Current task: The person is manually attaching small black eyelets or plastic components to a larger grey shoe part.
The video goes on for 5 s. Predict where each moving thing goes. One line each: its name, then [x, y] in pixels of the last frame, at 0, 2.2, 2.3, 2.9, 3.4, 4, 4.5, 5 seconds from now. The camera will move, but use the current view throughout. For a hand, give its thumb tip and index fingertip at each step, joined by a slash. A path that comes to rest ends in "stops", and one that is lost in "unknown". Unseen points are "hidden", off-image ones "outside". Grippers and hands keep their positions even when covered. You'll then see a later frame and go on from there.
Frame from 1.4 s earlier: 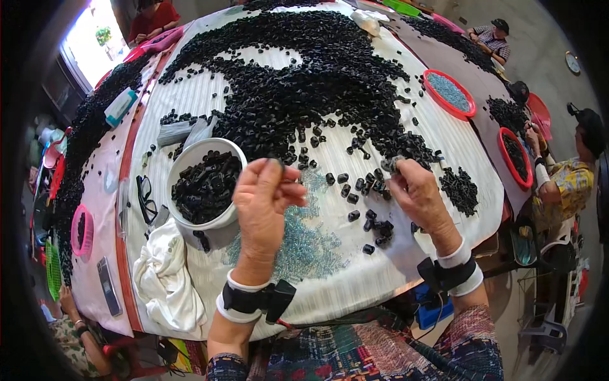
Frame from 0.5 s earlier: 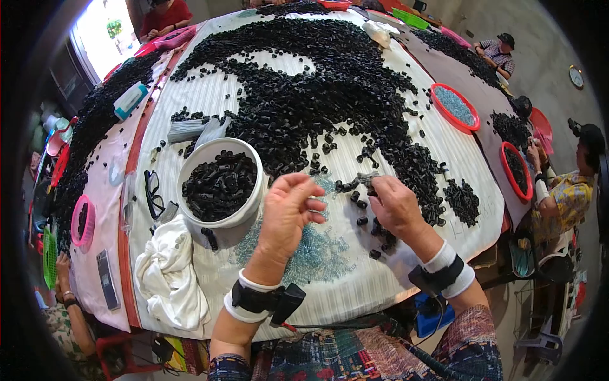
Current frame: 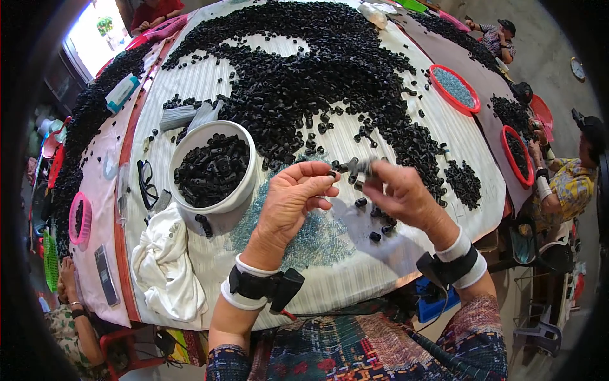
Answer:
grey shoe part: [360, 167] [342, 159] [347, 157] [387, 166] [407, 170] [424, 187] [367, 242] [396, 162]
left hand: [328, 176]/[329, 168] [341, 189]/[338, 179] [341, 185]/[340, 178] [324, 173]/[327, 164] [320, 174]/[323, 166] [321, 175]/[322, 167] [322, 179]/[323, 172] [324, 181]/[325, 174]
right hand: [369, 190]/[373, 174] [354, 184]/[346, 170] [354, 181]/[350, 167] [396, 178]/[394, 168] [412, 185]/[411, 175] [424, 199]/[421, 198] [380, 251]/[378, 243] [405, 172]/[403, 167]

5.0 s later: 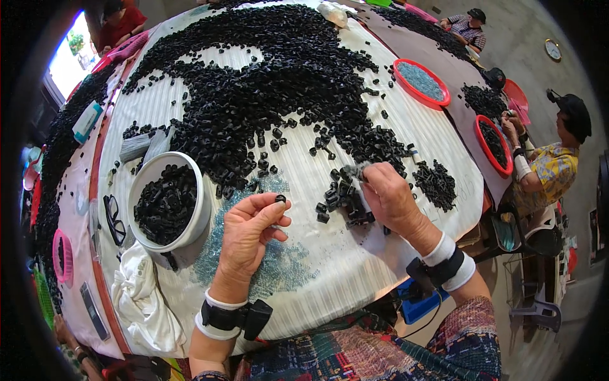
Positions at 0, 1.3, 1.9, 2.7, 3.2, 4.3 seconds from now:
grey shoe part: [356, 172] [335, 229] [321, 196] [314, 176] [313, 184] [298, 196]
small black plastic piece: [281, 199] [285, 194] [284, 193] [298, 203] [298, 204] [298, 212]
left hand: [277, 205]/[278, 196] [280, 201]/[282, 193] [280, 199]/[281, 192] [297, 211]/[297, 201] [297, 211]/[298, 203] [294, 212]/[298, 214]
right hand: [367, 182]/[363, 177] [348, 233]/[339, 225] [330, 205]/[330, 201] [310, 197]/[310, 185] [308, 199]/[312, 192] [294, 227]/[305, 208]

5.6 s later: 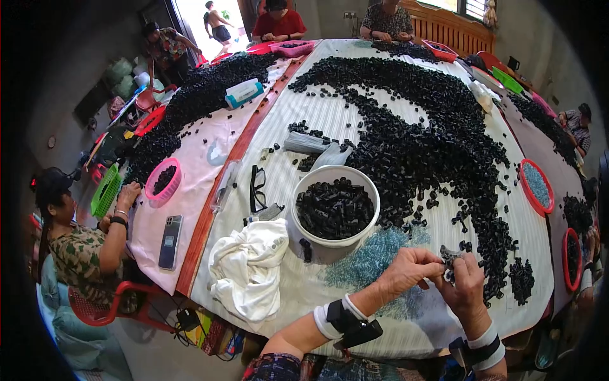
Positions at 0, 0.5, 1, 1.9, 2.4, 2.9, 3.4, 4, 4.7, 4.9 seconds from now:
grey shoe part: [449, 256] [450, 262] [484, 243] [466, 194] [428, 187] [436, 274] [464, 253] [451, 214] [444, 212] [452, 211]
left hand: [442, 266]/[442, 268] [442, 272]/[442, 274] [333, 184]/[342, 185] [401, 222]/[406, 228] [396, 219]/[400, 225] [400, 221]/[403, 228] [401, 224]/[403, 228] [405, 228]/[405, 230] stops
right hand: [437, 270]/[453, 268] [437, 281]/[453, 274] [479, 253]/[485, 251] [462, 214]/[468, 199] [426, 209]/[428, 191] [443, 291]/[446, 280] [464, 269]/[466, 261] [454, 234]/[453, 216] [449, 232]/[449, 221] [459, 230]/[457, 216]

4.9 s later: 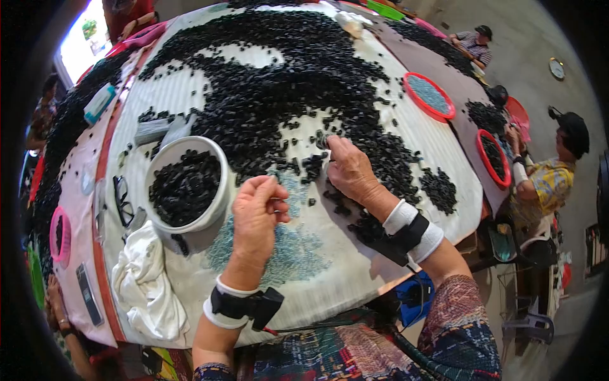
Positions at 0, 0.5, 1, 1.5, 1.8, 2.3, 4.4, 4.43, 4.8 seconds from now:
grey shoe part: [324, 142] [433, 148] [384, 147] [347, 177] [187, 313] [208, 368] [317, 192] [318, 191] [325, 216]
left hand: [267, 179]/[270, 180] [326, 196]/[324, 195] [299, 182]/[298, 182] [317, 191]/[311, 190] [317, 186]/[311, 186] [295, 183]/[292, 184] [293, 185]/[293, 188] [294, 185]/[294, 188] [298, 190]/[297, 191]
right hand: [338, 159]/[331, 145] [431, 161]/[432, 144] [381, 161]/[379, 146] [343, 199]/[335, 185] [217, 328]/[199, 310] [244, 369]/[226, 361] [328, 211]/[323, 199] [329, 209]/[324, 198] [338, 224]/[335, 214]

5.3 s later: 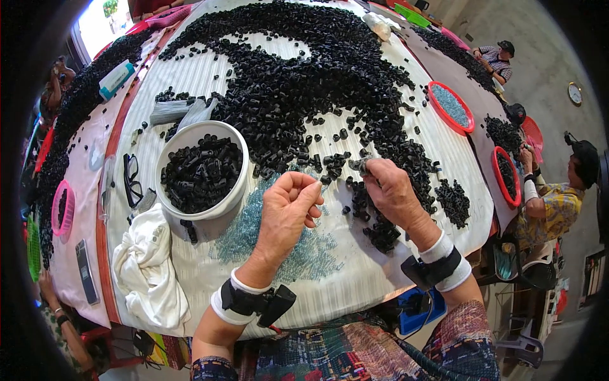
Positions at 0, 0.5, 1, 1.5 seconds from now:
grey shoe part: [360, 165] [325, 163] [346, 151] [349, 169]
left hand: [318, 184]/[317, 185] [311, 180]/[311, 182] [325, 189]/[323, 186] [326, 189]/[331, 185]
right hand: [371, 179]/[369, 172] [338, 176]/[333, 163] [348, 184]/[348, 161] [354, 197]/[353, 180]

